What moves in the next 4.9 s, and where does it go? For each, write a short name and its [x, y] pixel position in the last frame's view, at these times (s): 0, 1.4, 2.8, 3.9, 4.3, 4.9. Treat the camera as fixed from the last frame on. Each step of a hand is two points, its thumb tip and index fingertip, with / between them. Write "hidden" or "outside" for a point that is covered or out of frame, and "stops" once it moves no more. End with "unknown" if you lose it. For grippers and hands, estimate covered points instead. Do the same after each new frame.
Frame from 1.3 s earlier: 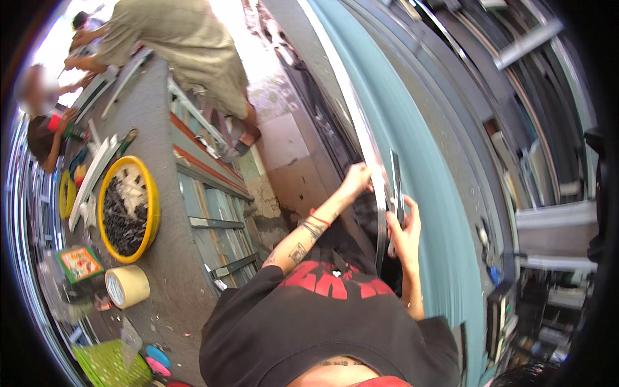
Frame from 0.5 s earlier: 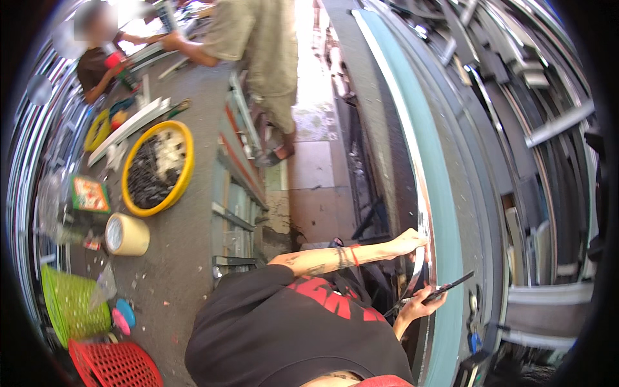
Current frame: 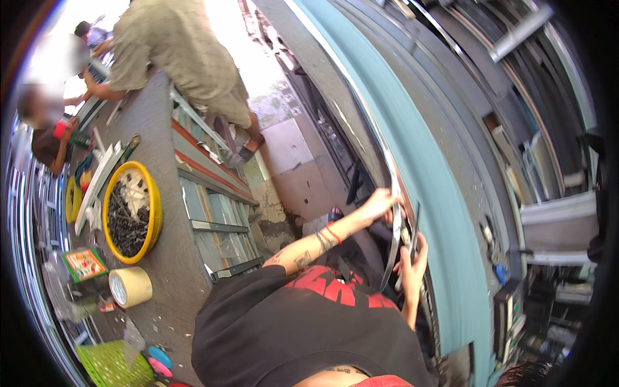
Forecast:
utility knife: [414, 240] [414, 226] [409, 227] [415, 222] [407, 193] [385, 173]
long silver edge strip: [397, 203] [387, 205] [389, 206] [392, 202] [389, 191] [381, 171]
left hand: [399, 197]/[402, 204] [390, 204]/[397, 214] [388, 201]/[396, 214] [393, 202]/[397, 215] [372, 166]/[370, 162] [363, 140]/[367, 139]
right hand: [404, 248]/[415, 236] [412, 216]/[403, 224] [407, 222]/[403, 231] [410, 215]/[405, 223] [406, 197]/[406, 187] [386, 188]/[394, 168]

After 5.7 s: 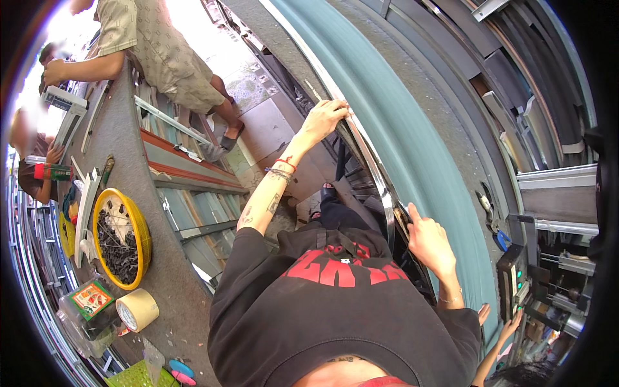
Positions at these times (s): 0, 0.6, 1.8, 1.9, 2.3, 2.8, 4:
utility knife: [405, 215] [368, 131] [344, 110] [362, 134] [389, 159] [391, 167] [356, 122]
long silver edge strip: [373, 169] [359, 136] [333, 102] [340, 108] [348, 116] [351, 104] [343, 104]
left hand: [342, 117]/[347, 114] [319, 80]/[325, 78] [318, 83]/[323, 80] [318, 83]/[323, 80] [317, 79]/[320, 74] [312, 69]/[326, 63] [320, 95]/[329, 91]
right hand: [413, 230]/[414, 205] [369, 139]/[373, 114] [357, 131]/[354, 105] [373, 156]/[369, 125] [398, 178]/[400, 151] [381, 178]/[392, 167] [357, 138]/[363, 117]

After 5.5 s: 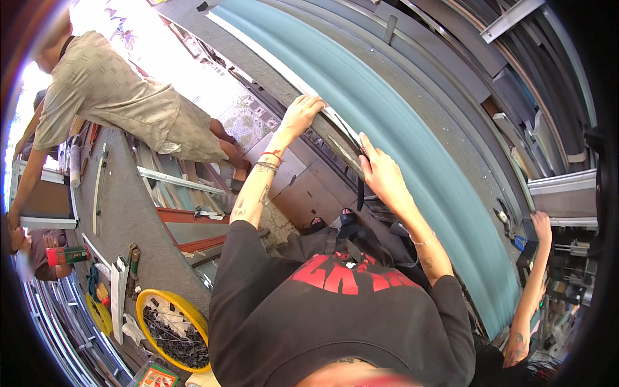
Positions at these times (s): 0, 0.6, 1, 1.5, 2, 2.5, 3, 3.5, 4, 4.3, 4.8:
utility knife: [356, 141] [346, 129] [374, 163] [405, 195] [319, 100] [314, 99] [391, 185] [308, 89] [287, 73] [317, 101] [323, 97]
long silver edge strip: [343, 129] [337, 123] [355, 141] [358, 147] [309, 98] [305, 94] [336, 127] [306, 90] [281, 70] [300, 87] [306, 98]
left hand: [316, 110]/[325, 105] [316, 111]/[323, 106] [315, 110]/[321, 106] [309, 101]/[314, 98] [283, 82]/[290, 79] [286, 85]/[292, 81] [287, 84]/[292, 80] [272, 65]/[278, 62] [268, 64]/[270, 60] [267, 65]/[270, 62] [254, 52]/[258, 49]
right hand: [363, 158]/[365, 136] [355, 143]/[353, 124] [384, 175]/[379, 152] [409, 215]/[413, 189] [325, 112]/[325, 92] [326, 116]/[323, 95] [402, 199]/[401, 175] [313, 99]/[315, 81] [296, 82]/[296, 65] [327, 113]/[324, 92] [333, 106]/[328, 86]

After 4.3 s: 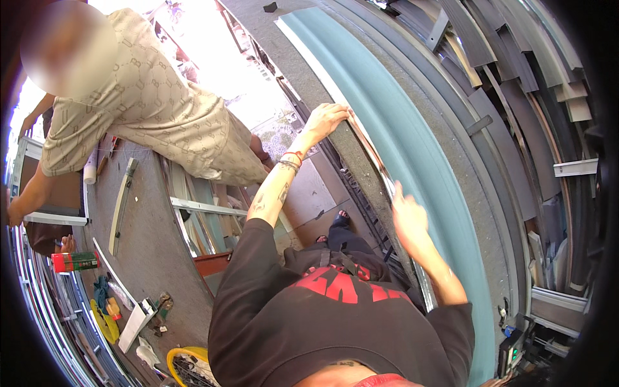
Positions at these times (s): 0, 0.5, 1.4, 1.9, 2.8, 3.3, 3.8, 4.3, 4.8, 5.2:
utility knife: [392, 190] [407, 204] [340, 106] [409, 209] [357, 88] [386, 126] [334, 92] [320, 79] [325, 87] [375, 167]
long silver edge strip: [372, 157] [374, 175] [382, 209] [365, 177] [351, 125] [363, 205] [360, 177] [360, 176] [357, 184] [347, 168]
left hand: [343, 119]/[347, 116] [329, 95]/[335, 92] [320, 88]/[323, 87] [318, 87]/[323, 86] [316, 94]/[326, 88] [355, 179]/[371, 171] [302, 75]/[312, 65] [298, 70]/[306, 64] stops
right hand: [398, 206]/[401, 181] [415, 220]/[416, 193] [350, 122]/[352, 102] [418, 223]/[419, 197] [362, 101]/[366, 87] [388, 140]/[393, 125] [337, 101]/[343, 87] [323, 89]/[328, 78] [331, 97]/[333, 84] [380, 185]/[385, 163]

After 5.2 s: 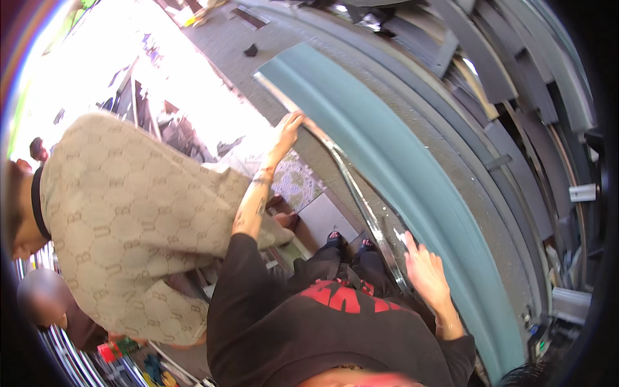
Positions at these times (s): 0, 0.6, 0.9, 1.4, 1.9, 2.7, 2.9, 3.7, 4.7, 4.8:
utility knife: [401, 238] [467, 312] [482, 318] [490, 328] [486, 332] [489, 335] [491, 342] [503, 356] [507, 361] [515, 353]
long teal mesh sheet: [453, 223] [453, 223] [453, 223] [453, 223] [453, 223] [489, 318] [487, 323] [494, 331] [504, 341] [447, 279]
long silver edge strip: [366, 208] [338, 189] [338, 189] [338, 189] [338, 189] [348, 194] [356, 191] [390, 238] [424, 262] [427, 264]
left hand: [296, 128]/[305, 119] [372, 191]/[375, 188] [362, 166]/[375, 164] [375, 190]/[378, 187] [385, 198]/[428, 170] [425, 220]/[449, 190] [428, 229]/[448, 200] [458, 255]/[460, 233] [466, 287]/[488, 269] [482, 327]/[505, 311]
right hand: [408, 256]/[410, 233] [453, 320]/[468, 315] [473, 324]/[480, 319] [480, 333]/[486, 332] [477, 335]/[482, 333] [483, 337]/[487, 335] [486, 343]/[489, 342] [500, 359]/[503, 355] [505, 362]/[506, 357] [511, 356]/[512, 351]

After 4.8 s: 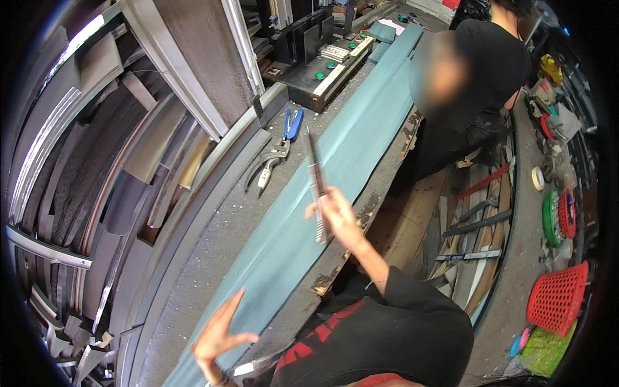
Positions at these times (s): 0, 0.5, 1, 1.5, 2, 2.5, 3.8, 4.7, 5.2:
utility knife: [317, 186] [310, 187] [331, 214] [362, 203] [369, 156] [355, 239] [215, 382] [224, 381] [224, 382]
long teal mesh sheet: [305, 208] [305, 208] [327, 164] [315, 169] [268, 194] [243, 225] stops
long silver edge strip: [250, 368] [250, 368] [250, 368] [250, 368] [250, 368] [250, 368] [250, 368] [220, 370] [220, 374]
left hand: [255, 339]/[236, 291] [328, 202]/[332, 205] [352, 219]/[356, 216] [385, 192]/[379, 190] [388, 149]/[386, 148] [383, 233]/[369, 244] outside [214, 386]/[207, 384] outside/[211, 385]
right hand: [321, 199]/[316, 194] [372, 163]/[356, 134] [403, 111]/[378, 88] [408, 92]/[385, 71] [398, 67]/[385, 49] [382, 234]/[369, 246] [227, 379]/[212, 377] [227, 377]/[213, 376] [231, 375]/[216, 378]

